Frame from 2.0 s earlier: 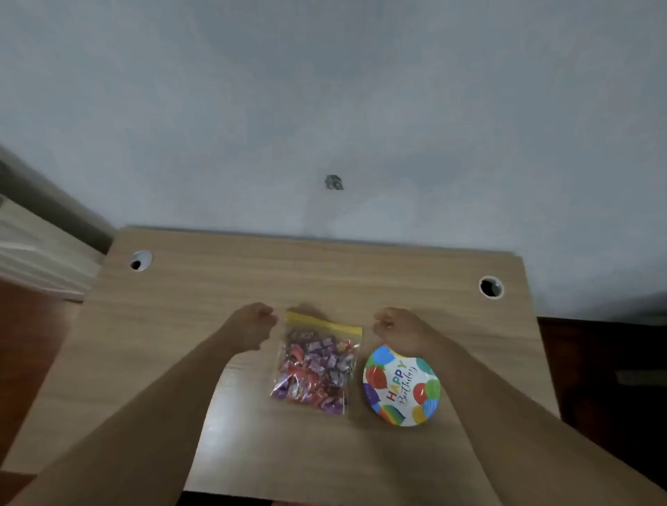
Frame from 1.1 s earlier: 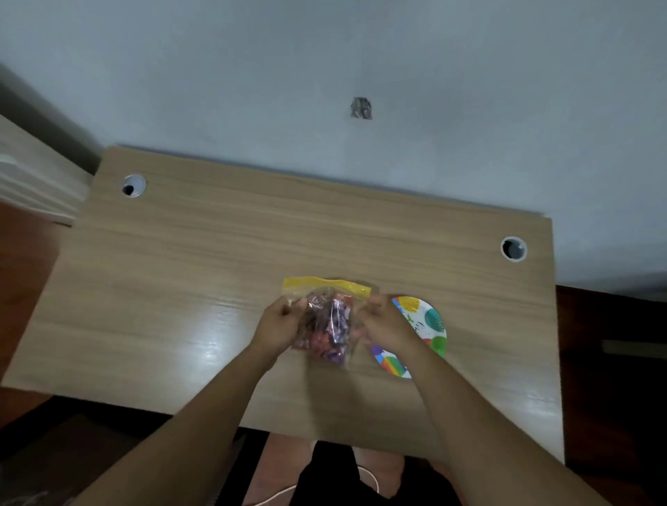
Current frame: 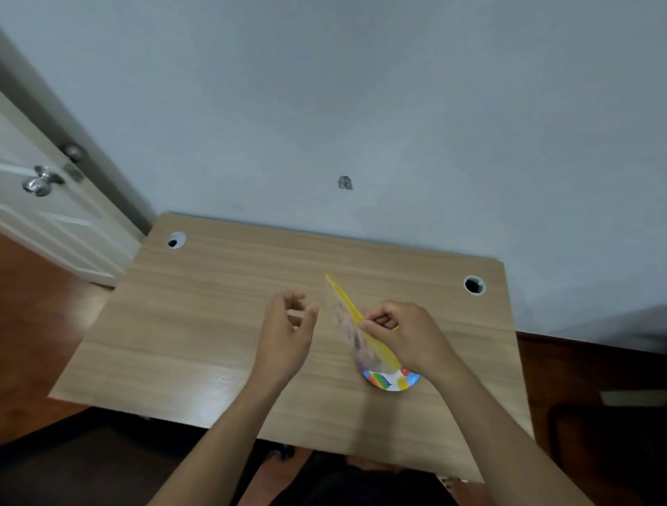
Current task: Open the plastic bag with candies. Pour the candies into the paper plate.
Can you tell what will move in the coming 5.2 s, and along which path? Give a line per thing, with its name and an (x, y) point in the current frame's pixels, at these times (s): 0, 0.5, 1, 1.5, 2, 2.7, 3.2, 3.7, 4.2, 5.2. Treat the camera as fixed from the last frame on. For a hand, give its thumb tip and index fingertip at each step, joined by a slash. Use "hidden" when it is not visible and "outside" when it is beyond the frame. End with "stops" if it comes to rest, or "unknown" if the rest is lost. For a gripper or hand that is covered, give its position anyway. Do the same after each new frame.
clear zip bag with yellow seal: (361, 334) (364, 354) (373, 340) (381, 351) (396, 373) (399, 376) (395, 394) (390, 398) stops
pile of wrapped candies: (361, 345) (365, 379) (367, 341) (384, 350) (384, 383) (396, 400) (394, 418) (388, 415) (386, 413) (387, 409)
left hand: (313, 307)/(305, 298) (357, 329)/(360, 343) (340, 326)/(342, 340) (337, 365)/(339, 387) (370, 360)/(383, 358) (379, 355)/(383, 362) (391, 393)/(382, 382) (382, 394)/(372, 386) (384, 392)/(365, 388) (385, 397)/(369, 402)
right hand: (364, 325)/(366, 326) (366, 334)/(376, 340) (407, 315)/(411, 325) (404, 325)/(407, 329) (417, 328)/(414, 334) (413, 362)/(400, 363) (408, 383)/(402, 386) (407, 391)/(403, 395) (401, 397)/(399, 398) (404, 398)/(418, 411)

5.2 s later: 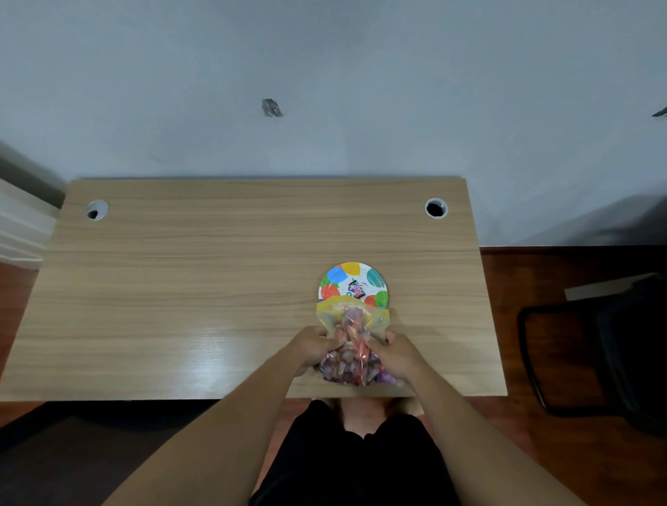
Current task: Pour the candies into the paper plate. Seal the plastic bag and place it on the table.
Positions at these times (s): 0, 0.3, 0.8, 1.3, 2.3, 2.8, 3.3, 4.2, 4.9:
clear zip bag with yellow seal: (353, 341) (353, 340) (351, 339) (354, 333) (330, 237) (290, 208) (277, 201) (279, 219) (276, 218)
pile of wrapped candies: (352, 351) (353, 337) (352, 298) stops
left hand: (348, 339)/(334, 346) (346, 335)/(335, 348) (342, 336)/(324, 331) (338, 316)/(344, 327) (280, 211)/(285, 217) (249, 168)/(250, 174) (248, 161)/(253, 162) (252, 166)/(250, 177) (261, 166)/(252, 176)
right hand: (367, 337)/(380, 348) (366, 335)/(377, 352) (366, 333)/(373, 347) (374, 323)/(377, 337) (365, 223)/(360, 247) (337, 214)/(348, 186) (264, 161)/(278, 169) (261, 174)/(275, 183) (262, 174)/(273, 176)

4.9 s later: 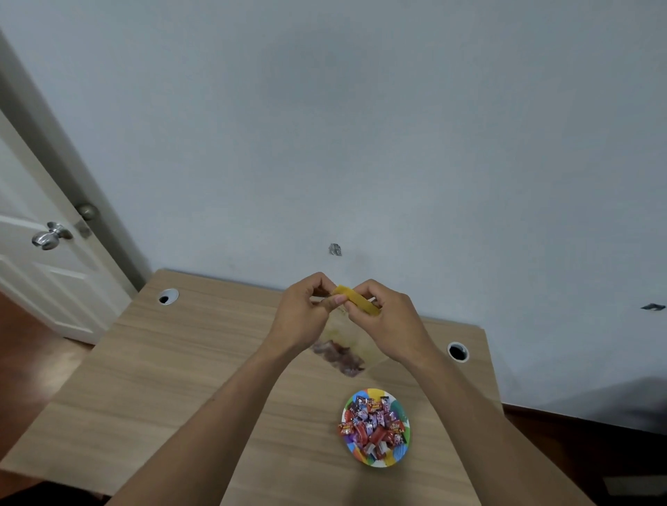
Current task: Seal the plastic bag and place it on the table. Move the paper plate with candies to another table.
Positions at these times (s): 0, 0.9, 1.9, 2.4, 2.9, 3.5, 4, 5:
clear zip bag with yellow seal: (346, 335) (349, 331) (331, 323) (318, 339) (289, 373) (275, 392) stops
left hand: (343, 296)/(336, 302) (339, 291)/(338, 298) (298, 288)/(300, 293) (278, 306)/(282, 309) (244, 352)/(249, 355) (225, 371)/(226, 361) (312, 400)/(312, 402) (346, 424)/(350, 428)
right hand: (346, 303)/(351, 305) (349, 299)/(359, 305) (364, 327)/(370, 329) (359, 342)/(378, 349) (324, 370)/(341, 371) (323, 388)/(321, 384) (413, 416)/(412, 416) (412, 444)/(412, 440)

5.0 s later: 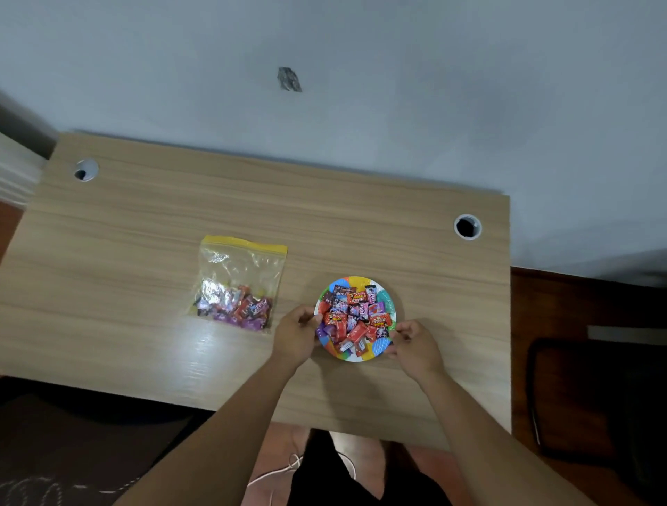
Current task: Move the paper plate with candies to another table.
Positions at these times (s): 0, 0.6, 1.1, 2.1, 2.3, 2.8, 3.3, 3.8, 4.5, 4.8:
colorful birthday paper plate: (355, 319) (417, 343) outside outside outside outside outside outside outside outside
pile of wrapped candies: (354, 318) (416, 341) outside outside outside outside outside outside outside outside
left hand: (317, 319)/(321, 322) (374, 322)/(373, 330) (508, 479)/(498, 481) outside outside outside outside outside outside outside
right hand: (393, 335)/(393, 333) (458, 380)/(457, 377) outside outside outside outside outside outside outside outside

